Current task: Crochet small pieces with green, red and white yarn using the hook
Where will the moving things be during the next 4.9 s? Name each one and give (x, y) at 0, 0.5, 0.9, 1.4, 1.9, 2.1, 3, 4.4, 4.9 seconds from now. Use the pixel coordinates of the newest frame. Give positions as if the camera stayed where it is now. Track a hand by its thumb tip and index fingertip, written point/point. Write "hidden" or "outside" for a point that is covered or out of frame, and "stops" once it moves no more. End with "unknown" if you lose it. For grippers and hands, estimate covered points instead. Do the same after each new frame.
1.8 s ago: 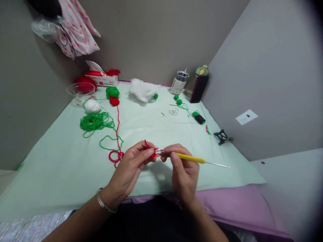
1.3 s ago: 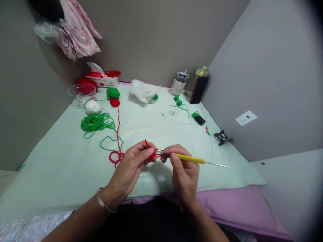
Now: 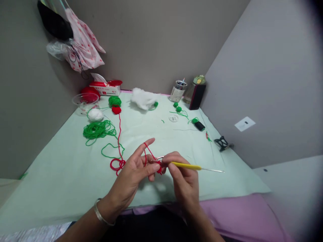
yellow-handled crochet hook: (187, 166) (187, 167) (185, 162) (182, 164) (185, 174) (185, 159) (198, 170) (183, 200) (188, 191)
left hand: (164, 163)/(154, 139) (164, 165)/(155, 141) (158, 158)/(154, 142) (158, 162)/(151, 142) (160, 161)/(156, 147) (159, 161)/(157, 147) (158, 158)/(158, 149) (157, 156)/(158, 147) (161, 161)/(159, 147)
right hand: (170, 164)/(162, 164) (168, 164)/(161, 164) (169, 159)/(165, 157) (167, 162)/(160, 160) (166, 165)/(160, 161) (173, 158)/(166, 159) (177, 165)/(168, 167) (162, 179)/(156, 173) (164, 173)/(157, 168)

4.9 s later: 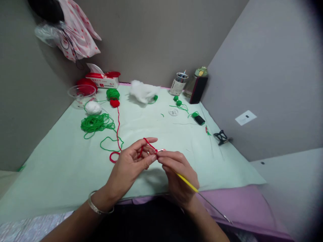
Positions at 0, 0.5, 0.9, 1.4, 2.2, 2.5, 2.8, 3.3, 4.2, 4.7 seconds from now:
yellow-handled crochet hook: (187, 182) (189, 173) (188, 165) (192, 163) (195, 161) (174, 178) (185, 153) (194, 156) (188, 158) (172, 183)
right hand: (163, 165)/(156, 160) (168, 162)/(162, 155) (168, 155)/(162, 155) (171, 156)/(163, 153) (174, 154)/(167, 151) (161, 158)/(156, 152) (171, 150)/(166, 149) (178, 155)/(168, 153) (169, 152)/(163, 152) (161, 161)/(156, 155)

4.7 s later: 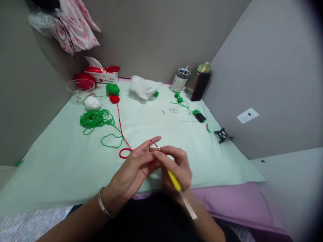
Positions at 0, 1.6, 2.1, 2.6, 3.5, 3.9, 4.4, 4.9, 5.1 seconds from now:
yellow-handled crochet hook: (174, 179) (193, 144) hidden hidden (168, 117) (170, 113) (194, 105) (183, 111) (186, 127)
small red crochet piece: hidden (170, 153) (261, 143) (293, 148) (175, 135) (173, 131) (194, 115) (181, 128) (173, 148)
loose red yarn: (125, 153) (141, 153) (130, 143) (118, 136) (156, 147) (151, 124) (114, 109) (106, 123) (106, 123)
left hand: (160, 151)/(160, 136) (155, 157)/(151, 145) (102, 116)/(106, 121) (82, 131)/(87, 131) (156, 145)/(157, 147) (143, 122)/(146, 124) (74, 80)/(89, 93) (151, 124)/(155, 113) (142, 113)/(160, 113)
right hand: (162, 158)/(157, 152) (182, 143)/(175, 144) (251, 141)/(249, 138) (273, 143)/(237, 142) (160, 128)/(161, 131) (160, 121)/(162, 123) (187, 99)/(187, 104) (178, 108)/(173, 118) (180, 125)/(168, 135)

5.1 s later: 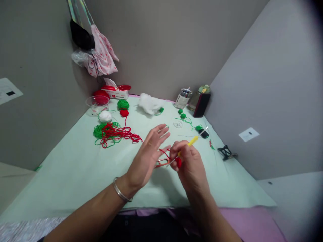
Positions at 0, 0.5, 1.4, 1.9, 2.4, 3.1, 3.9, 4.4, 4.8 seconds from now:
yellow-handled crochet hook: (190, 144) (197, 168) (190, 165) (192, 164) (191, 176) (200, 176) (198, 173) (200, 177) (197, 170)
small red crochet piece: (179, 162) (173, 159) (165, 161) (168, 161) (165, 164) (163, 163) (169, 163) (164, 161) (170, 165)
left hand: (154, 131)/(168, 131) (172, 159)/(168, 141) (169, 163)/(164, 140) (168, 160)/(163, 142) (166, 160)/(161, 142) (165, 158)/(164, 146) (172, 163)/(169, 149) (167, 159)/(168, 149) (172, 163)/(171, 150)
right hand: (185, 142)/(174, 150) (175, 158)/(175, 155) (172, 160)/(171, 157) (176, 159)/(174, 156) (169, 165)/(166, 160) (177, 167)/(171, 163) (178, 164)/(174, 163) (177, 166)/(173, 162) (177, 164)/(174, 161)

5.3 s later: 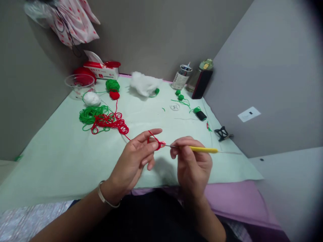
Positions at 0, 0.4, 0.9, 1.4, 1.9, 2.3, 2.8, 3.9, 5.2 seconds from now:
yellow-handled crochet hook: (202, 149) (198, 147) (174, 179) (197, 153) (198, 153) (193, 149) (202, 151) (200, 162) (198, 157)
small red crochet piece: (159, 145) (164, 148) (162, 145) (165, 149) (160, 146) (162, 146) (160, 147) stops
left hand: (163, 143)/(162, 131) (167, 147)/(166, 131) (165, 146)/(161, 130) (168, 148)/(165, 134) (163, 143)/(162, 131) (166, 147)/(163, 132) (163, 144)/(164, 134) (161, 146)/(159, 135) (161, 151)/(161, 133)
right hand: (179, 146)/(172, 143) (178, 144)/(172, 143) (164, 156)/(157, 150) (175, 146)/(167, 145) (178, 146)/(172, 145) (173, 145)/(168, 143) (181, 147)/(175, 145) (175, 153)/(169, 149) (176, 151)/(169, 152)

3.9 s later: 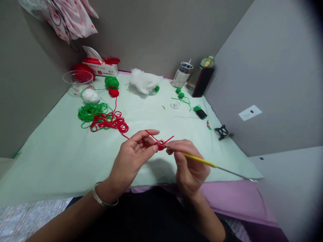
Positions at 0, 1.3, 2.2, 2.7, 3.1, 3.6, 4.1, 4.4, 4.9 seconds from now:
yellow-handled crochet hook: (200, 160) (199, 155) (194, 166) (195, 155) (195, 157) (194, 154) (198, 153) (201, 152) (202, 163)
left hand: (161, 144)/(159, 132) (160, 149)/(161, 131) (157, 148)/(163, 133) (158, 145)/(161, 132) (157, 146)/(161, 132) (161, 146)/(159, 131) (164, 144)/(162, 130) (162, 141)/(160, 125) (159, 144)/(159, 125)
right hand: (175, 151)/(169, 147) (176, 149)/(168, 150) (170, 154)/(163, 153) (174, 148)/(167, 148) (172, 149)/(166, 149) (173, 147)/(168, 145) unknown

